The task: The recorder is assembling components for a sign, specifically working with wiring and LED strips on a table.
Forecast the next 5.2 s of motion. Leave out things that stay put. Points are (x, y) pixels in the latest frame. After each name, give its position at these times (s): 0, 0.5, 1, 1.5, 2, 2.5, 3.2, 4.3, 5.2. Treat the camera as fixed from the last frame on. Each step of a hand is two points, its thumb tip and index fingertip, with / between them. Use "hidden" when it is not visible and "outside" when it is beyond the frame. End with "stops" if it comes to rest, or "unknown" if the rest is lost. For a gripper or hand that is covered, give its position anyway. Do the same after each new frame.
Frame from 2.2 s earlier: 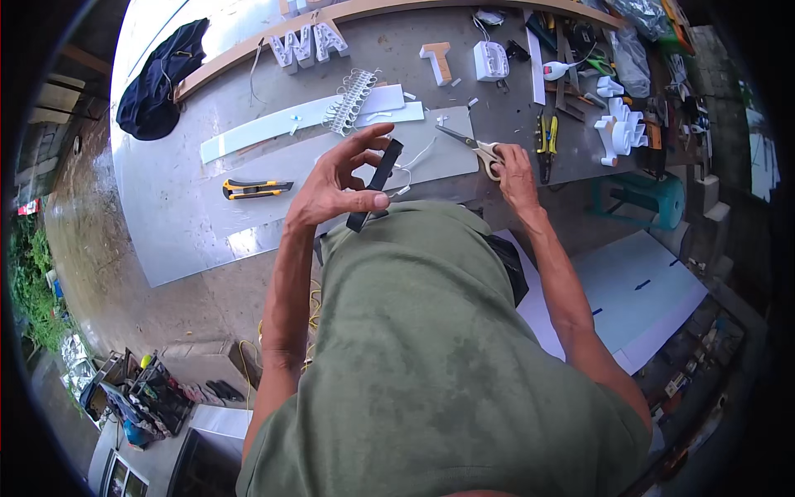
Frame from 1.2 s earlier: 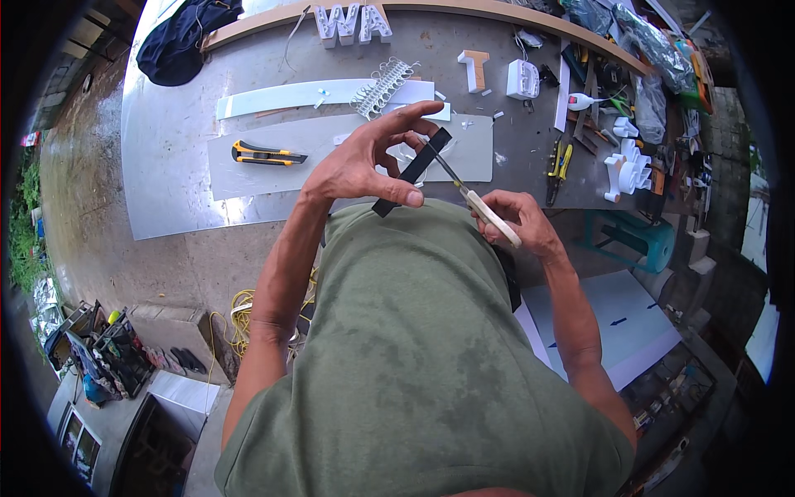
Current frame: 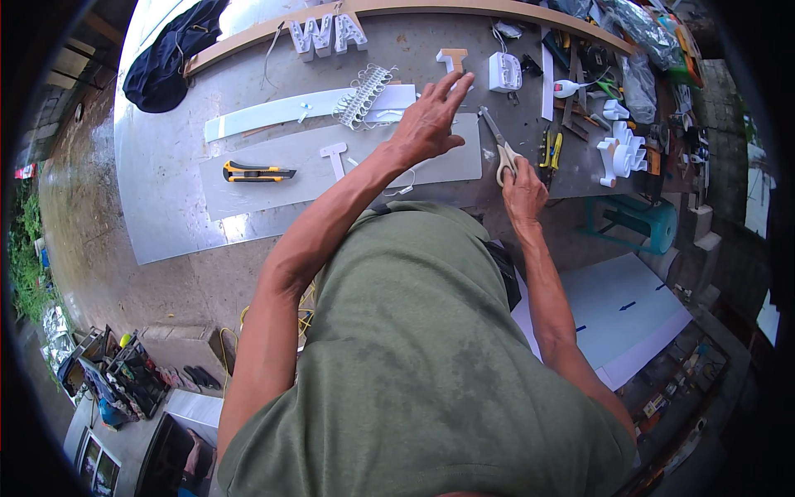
small piece of black tape: hidden (469, 87) (419, 120) (433, 170) (400, 170) (408, 154) (409, 124) (413, 119) (406, 137)
white wire with LED modules: (407, 181) (407, 181) (407, 181) (406, 171) (393, 184) (393, 168) (396, 125) (398, 128) (394, 133)
left hand: (459, 141)/(471, 76) (482, 118)/(466, 71) (397, 122)/(410, 103) (375, 190)/(376, 170) (387, 187)/(385, 178) (389, 175)/(390, 166) (397, 139)/(393, 130) (395, 148)/(389, 132) (387, 142)/(382, 137)
right hand: (508, 170)/(518, 161) (499, 156)/(508, 142) (426, 130)/(431, 124) (444, 169)/(440, 170) (410, 177)/(403, 175) (422, 163)/(413, 154) (423, 133)/(416, 123) (427, 125)/(419, 117) (418, 139)/(409, 137)

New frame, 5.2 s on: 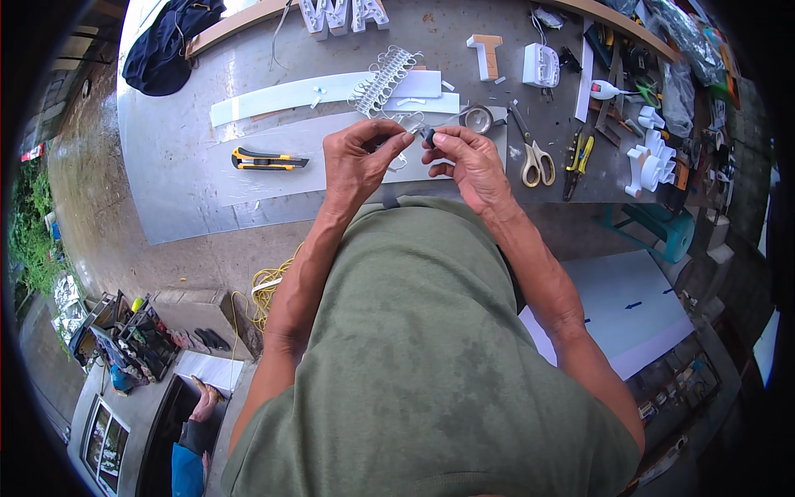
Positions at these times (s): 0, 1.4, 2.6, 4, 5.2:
small piece of black tape: (429, 134) (412, 142) (405, 141) (402, 161) (412, 165)
white wire with LED modules: (416, 129) (407, 137) (411, 131) (403, 150) (406, 144)
left hand: (408, 139)/(403, 132) (403, 146)/(396, 145) (397, 135)/(397, 136) (400, 155)/(397, 157) (404, 168)/(402, 163)
right hand: (442, 138)/(432, 133) (422, 142)/(414, 141) (418, 151)/(403, 157) (409, 161)/(405, 149) (414, 159)/(417, 162)

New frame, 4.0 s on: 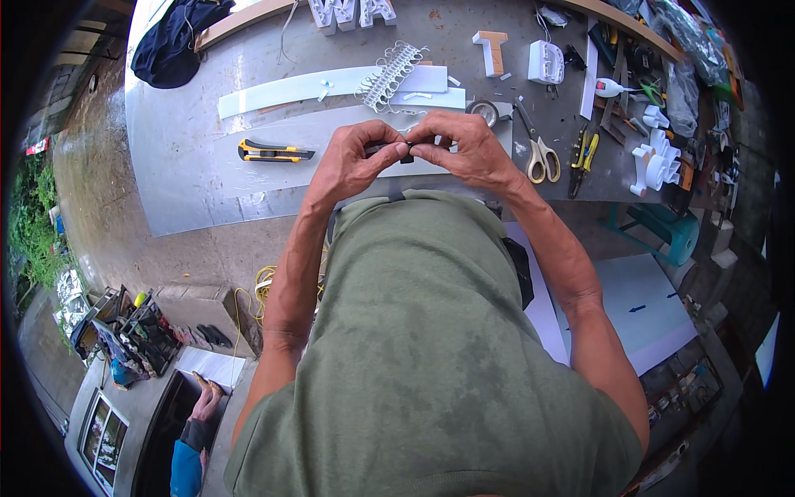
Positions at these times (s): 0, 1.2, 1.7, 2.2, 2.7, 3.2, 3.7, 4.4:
small piece of black tape: (407, 153) (417, 156) (417, 166) (424, 171) (425, 167) (422, 167) (425, 163) (427, 149)
white wire with LED modules: (409, 142) (412, 135) (410, 139) (412, 141) (416, 141) (413, 158) (415, 156) (418, 152)
left hand: (406, 147)/(403, 149) (409, 159)/(407, 153) (408, 169)/(411, 161) (419, 174)/(413, 166) (421, 164)/(415, 164) (408, 160)/(413, 162) (409, 156)/(415, 157) (414, 158)/(415, 153)
right hand: (415, 152)/(411, 140) (419, 149)/(422, 154) (422, 170)/(428, 164) (431, 172)/(436, 166) (434, 166)/(431, 160) (432, 173)/(424, 158) (431, 169)/(423, 150) (430, 161)/(426, 149)

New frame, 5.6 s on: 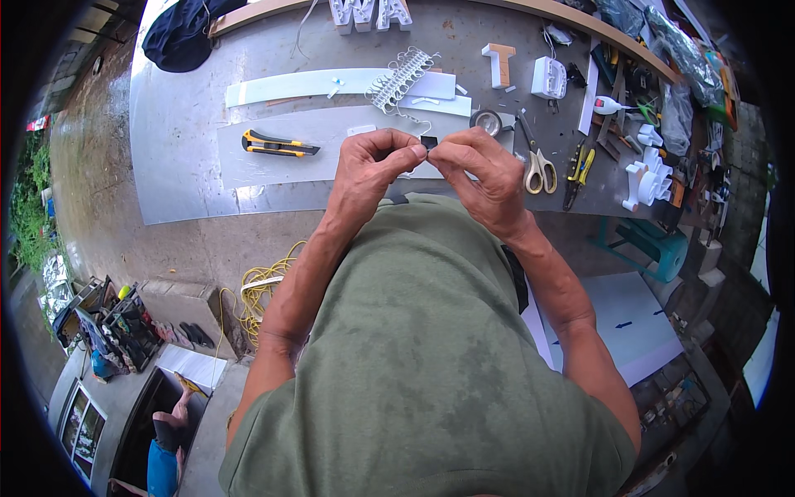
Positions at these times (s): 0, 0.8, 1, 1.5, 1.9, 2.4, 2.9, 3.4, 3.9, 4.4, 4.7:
small piece of black tape: (429, 143) (427, 157) (428, 163) (432, 166) (430, 171) (429, 172) (426, 170) (433, 161) (439, 164) (435, 159) (431, 156)
white wire with LED modules: (424, 134) (413, 137) (416, 139) (428, 162) (429, 161) (418, 176) (421, 179) (424, 162) (432, 166) (427, 159) (425, 156)
left hand: (419, 149)/(421, 153) (418, 161)/(415, 155) (419, 164)/(419, 156) (429, 168)/(425, 159) (420, 169)/(424, 163) (412, 165)/(419, 167) (415, 167)/(422, 166) (419, 168)/(427, 157) (433, 170)/(433, 158) (428, 162)/(425, 166) (434, 169)/(426, 170)
right hand: (435, 162)/(438, 152) (436, 160)/(432, 151) (433, 165)/(435, 158) (437, 168)/(438, 150) (437, 178)/(433, 156) (440, 169)/(430, 155) (450, 172)/(436, 162) (440, 168)/(440, 158) stops

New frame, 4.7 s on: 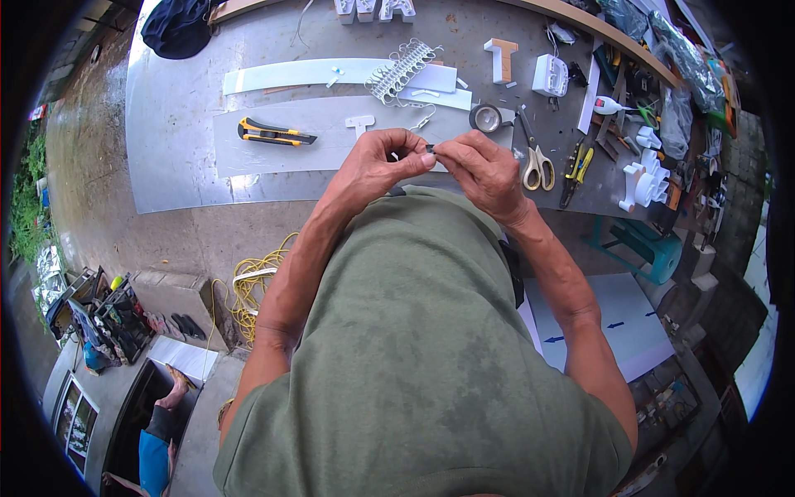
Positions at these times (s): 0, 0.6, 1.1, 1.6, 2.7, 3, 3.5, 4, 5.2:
small piece of black tape: (431, 148) (429, 155) (439, 142) (433, 151) (435, 165) (433, 162) (432, 161) (430, 160) hidden
white wire with LED modules: (425, 148) (423, 158) (432, 145) (429, 151) (427, 168) (430, 168) (436, 169) (427, 167) (433, 158)
left hand: (433, 161)/(424, 162) (434, 174)/(422, 163) (433, 154)/(426, 143) (421, 154)/(422, 147) (424, 163)/(425, 166) (427, 163)/(429, 160) (429, 172)/(431, 164) (424, 158)/(425, 162) (431, 161)/(429, 151)
right hand: (442, 159)/(442, 149) (440, 162)/(440, 152) (447, 151)/(448, 139) (442, 157)/(440, 146) (436, 175)/(432, 155) (443, 168)/(440, 155) (440, 170)/(442, 167) (440, 168)/(439, 154) (441, 158)/(442, 147)

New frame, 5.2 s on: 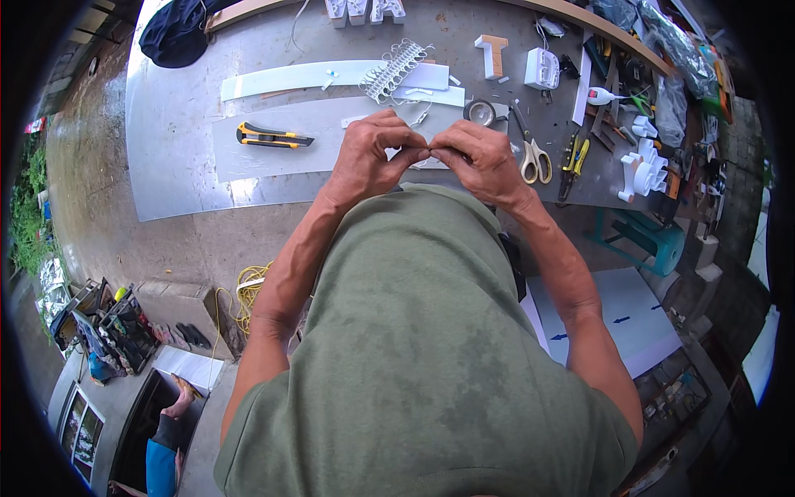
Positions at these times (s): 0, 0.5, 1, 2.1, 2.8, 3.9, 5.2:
cream-handled scissors: (529, 144) (529, 144) (529, 144) (529, 144) (529, 144) (499, 186) (501, 162)
roll of black electrical tape: (479, 113) (479, 113) (483, 114) (428, 163) (432, 198) (415, 158) (432, 153)
white wire with LED modules: (427, 152) (415, 164) (427, 113) stops
left hand: (427, 156)/(424, 146) (393, 163)/(403, 152) (462, 143)/(467, 120) (437, 179)/(426, 157) (450, 204)/(467, 165) (431, 166)/(455, 62) (450, 170)/(460, 76)
right hand: (436, 153)/(436, 141) (454, 155)/(450, 144) (507, 126)/(512, 116) (480, 169)/(482, 163) (483, 159)/(471, 149) (511, 234)/(502, 203) (505, 190)/(509, 170)

